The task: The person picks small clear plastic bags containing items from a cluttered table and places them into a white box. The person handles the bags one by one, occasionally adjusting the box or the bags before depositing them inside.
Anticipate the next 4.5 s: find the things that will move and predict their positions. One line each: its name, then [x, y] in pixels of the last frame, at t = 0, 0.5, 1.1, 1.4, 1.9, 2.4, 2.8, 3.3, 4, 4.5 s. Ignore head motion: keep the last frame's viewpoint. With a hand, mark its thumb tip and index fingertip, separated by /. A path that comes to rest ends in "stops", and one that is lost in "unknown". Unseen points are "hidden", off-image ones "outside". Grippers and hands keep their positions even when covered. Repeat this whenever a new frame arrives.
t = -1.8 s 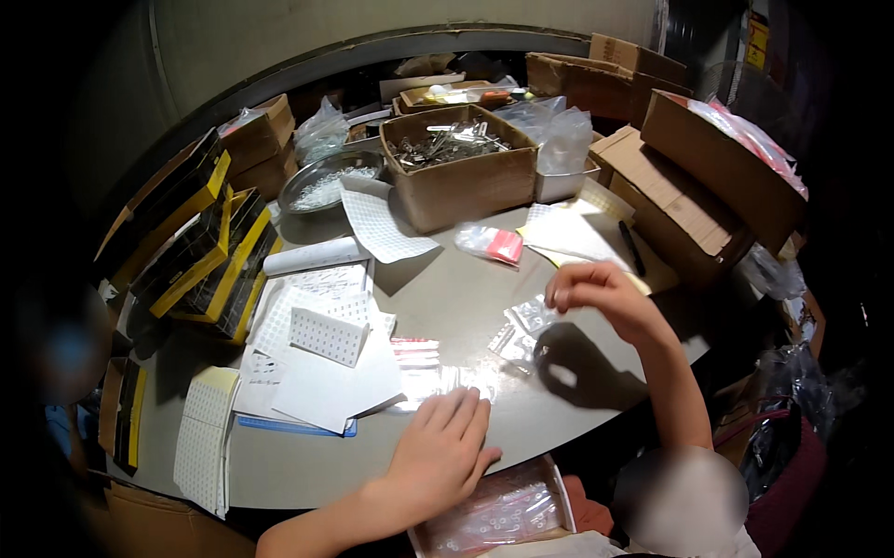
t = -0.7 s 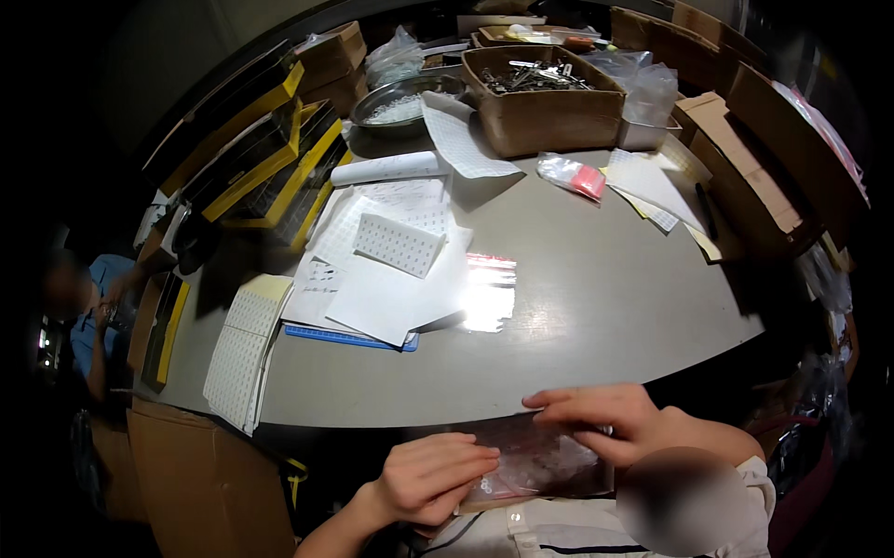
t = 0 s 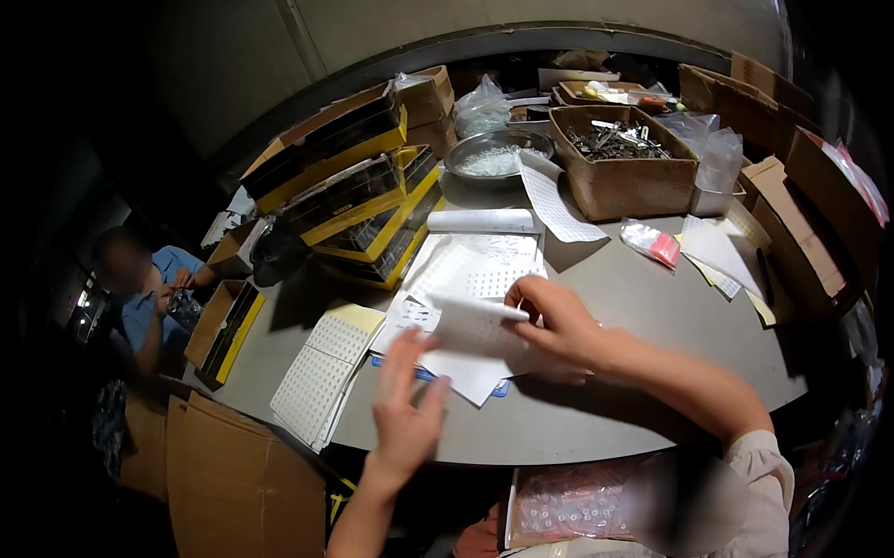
folded white label sheet: [475, 335] [470, 442] [481, 452] [489, 437] [491, 431] [491, 431] [486, 436] [472, 440] [533, 497] [540, 503]
folded white label sheet: [496, 283] [496, 283] [496, 283] [496, 283] [496, 283] [496, 283] [506, 311] [444, 391] [563, 475] [590, 468]
left hand: [445, 384]/[431, 342] [439, 417]/[427, 393] [438, 416]/[440, 403] [456, 416]/[451, 411] [453, 402]/[459, 393] [444, 396]/[454, 386] [441, 398]/[445, 383] [424, 417]/[423, 391] [507, 458]/[516, 439] [522, 465]/[531, 447]
right hand: [509, 324]/[514, 305] [493, 423]/[485, 378] [503, 394]/[500, 400] [501, 401]/[503, 386] [504, 396]/[504, 392] [512, 366]/[512, 369] [512, 300]/[525, 261] [497, 349]/[485, 310] [580, 433]/[569, 397] [586, 448]/[580, 439]

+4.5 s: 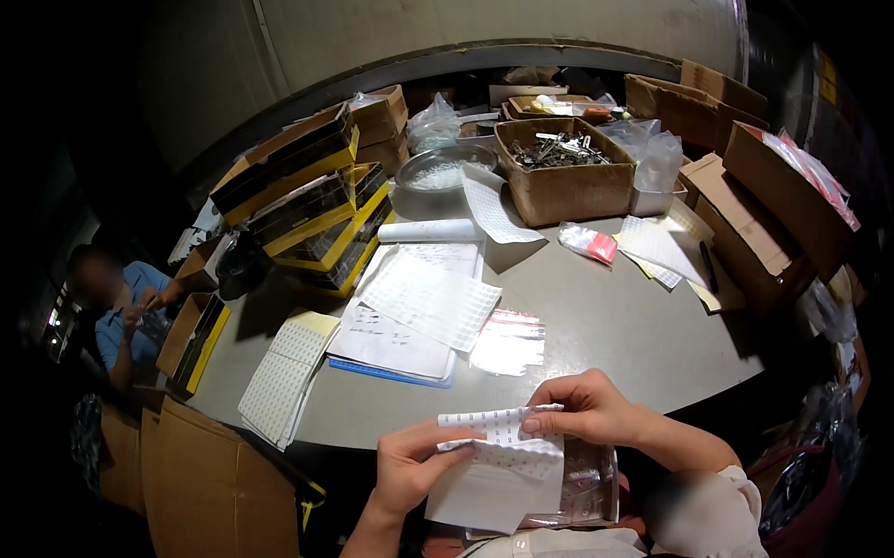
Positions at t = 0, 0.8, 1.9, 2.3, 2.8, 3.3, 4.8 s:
folded white label sheet: [486, 481] [495, 458] [490, 445] stops
folded white label sheet: [506, 424] [503, 400] [491, 384] stops
small empty clear zip bag: hidden hidden [512, 340] [561, 341] [603, 318] [646, 293] [646, 293]
left hand: [469, 450]/[475, 431] [475, 424]/[478, 408] [470, 405]/[467, 394] stops
right hand: [527, 430]/[523, 424] [549, 399]/[557, 392] [536, 348]/[536, 336] [573, 339]/[587, 327] [579, 324]/[581, 313] [542, 323]/[531, 305] [532, 277]/[535, 281]

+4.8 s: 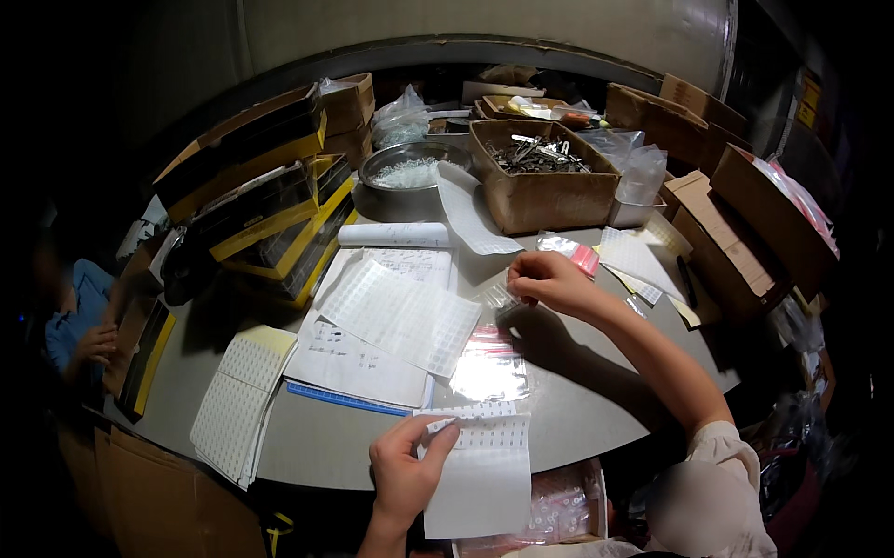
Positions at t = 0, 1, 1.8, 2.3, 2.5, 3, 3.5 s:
folded white label sheet: [478, 473] [481, 476] [482, 488] [489, 485] [491, 488] [491, 477] [499, 478]
folded white label sheet: [475, 409] [480, 416] [447, 421] [450, 421] [451, 416] [487, 412] [490, 409]
small clear bag with red zip: hidden [524, 357] [550, 364] [550, 364] [550, 364] [530, 365] hidden
left hand: [452, 432]/[446, 420] [457, 438]/[454, 425] [462, 441]/[462, 429] [464, 444]/[463, 427] [455, 438]/[456, 423] [459, 438]/[464, 423] [455, 437]/[468, 420]
right hand: [512, 289]/[513, 293] [525, 359]/[533, 340] [498, 441]/[487, 424] [494, 444]/[487, 423] [503, 451]/[487, 432] [529, 364]/[529, 354] [505, 364]/[512, 350]

